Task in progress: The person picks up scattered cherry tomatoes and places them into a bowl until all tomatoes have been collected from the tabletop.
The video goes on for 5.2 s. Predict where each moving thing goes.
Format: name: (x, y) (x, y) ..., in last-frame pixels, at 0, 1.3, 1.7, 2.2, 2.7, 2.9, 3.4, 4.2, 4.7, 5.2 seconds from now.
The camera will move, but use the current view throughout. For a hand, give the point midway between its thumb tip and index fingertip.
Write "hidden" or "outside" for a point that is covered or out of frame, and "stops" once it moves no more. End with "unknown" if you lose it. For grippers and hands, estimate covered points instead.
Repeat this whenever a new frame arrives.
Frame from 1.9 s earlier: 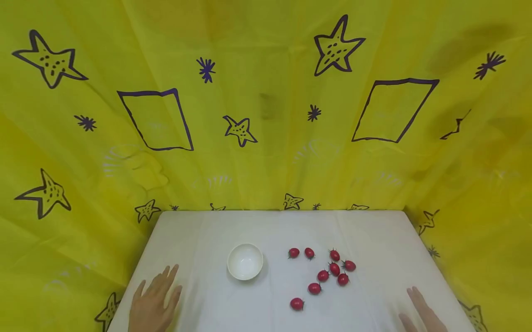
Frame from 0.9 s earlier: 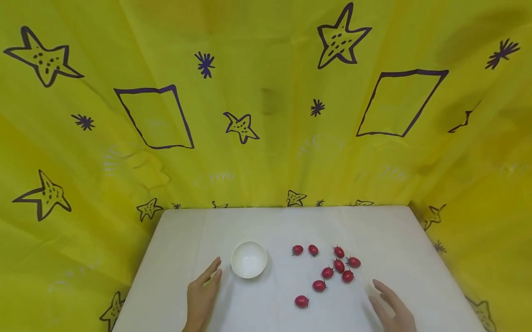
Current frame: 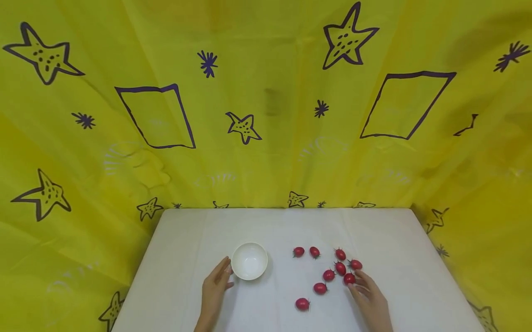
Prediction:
red cherry tomato: (349, 279) (349, 277) (340, 269) (323, 267) (299, 262) (288, 260) (269, 259) (249, 262) stops
right hand: (356, 279) (352, 277) (341, 271) (327, 267) (301, 263) (291, 262) (270, 261) (250, 264) stops

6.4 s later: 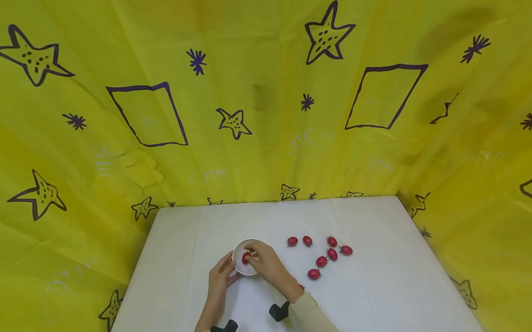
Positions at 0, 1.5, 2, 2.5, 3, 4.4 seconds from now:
red cherry tomato: (292, 242) (292, 242) (292, 242) (290, 244) (289, 244) (270, 243)
right hand: (249, 254) (292, 239) (294, 243) (293, 246) (291, 246) (274, 244)

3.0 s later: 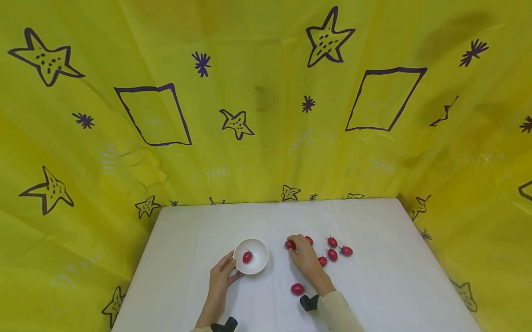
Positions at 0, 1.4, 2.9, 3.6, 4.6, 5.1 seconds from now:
red cherry tomato: (289, 244) (271, 242) (250, 259) (249, 262) stops
right hand: (292, 246) (274, 244) (254, 262) (252, 266) (253, 260) (264, 248)

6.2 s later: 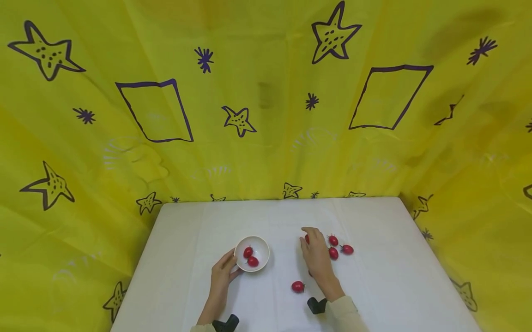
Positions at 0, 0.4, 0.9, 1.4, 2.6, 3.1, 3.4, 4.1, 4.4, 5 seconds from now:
red cherry tomato: (308, 239) (308, 239) (308, 239) (305, 240) (273, 242) (264, 244) (261, 247) (252, 253) (251, 254) hidden
right hand: (305, 235) (310, 237) (310, 240) (307, 241) (276, 244) (266, 247) (263, 250) (257, 255) stops

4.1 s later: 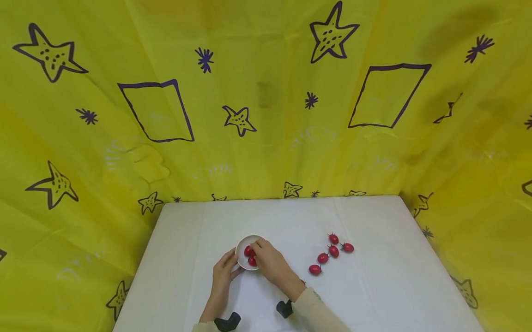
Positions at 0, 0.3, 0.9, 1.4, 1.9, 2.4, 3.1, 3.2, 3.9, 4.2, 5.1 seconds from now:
right hand: (257, 254) (257, 255) (258, 258) (259, 258) (261, 257) (274, 254) (300, 261) (303, 262) (316, 272) (317, 274) (309, 267)

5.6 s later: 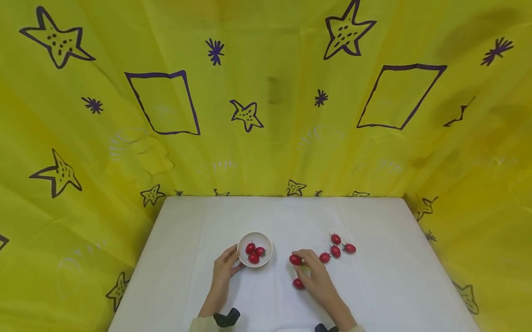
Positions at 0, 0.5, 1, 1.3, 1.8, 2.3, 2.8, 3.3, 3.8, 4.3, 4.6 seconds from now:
red cherry tomato: (295, 260) (282, 248) (271, 247) (263, 244) (256, 244) stops
right hand: (297, 262) (284, 252) (272, 249) (266, 246) (260, 246) (258, 246) (260, 244) (266, 242) (284, 240) (307, 246) (319, 252)

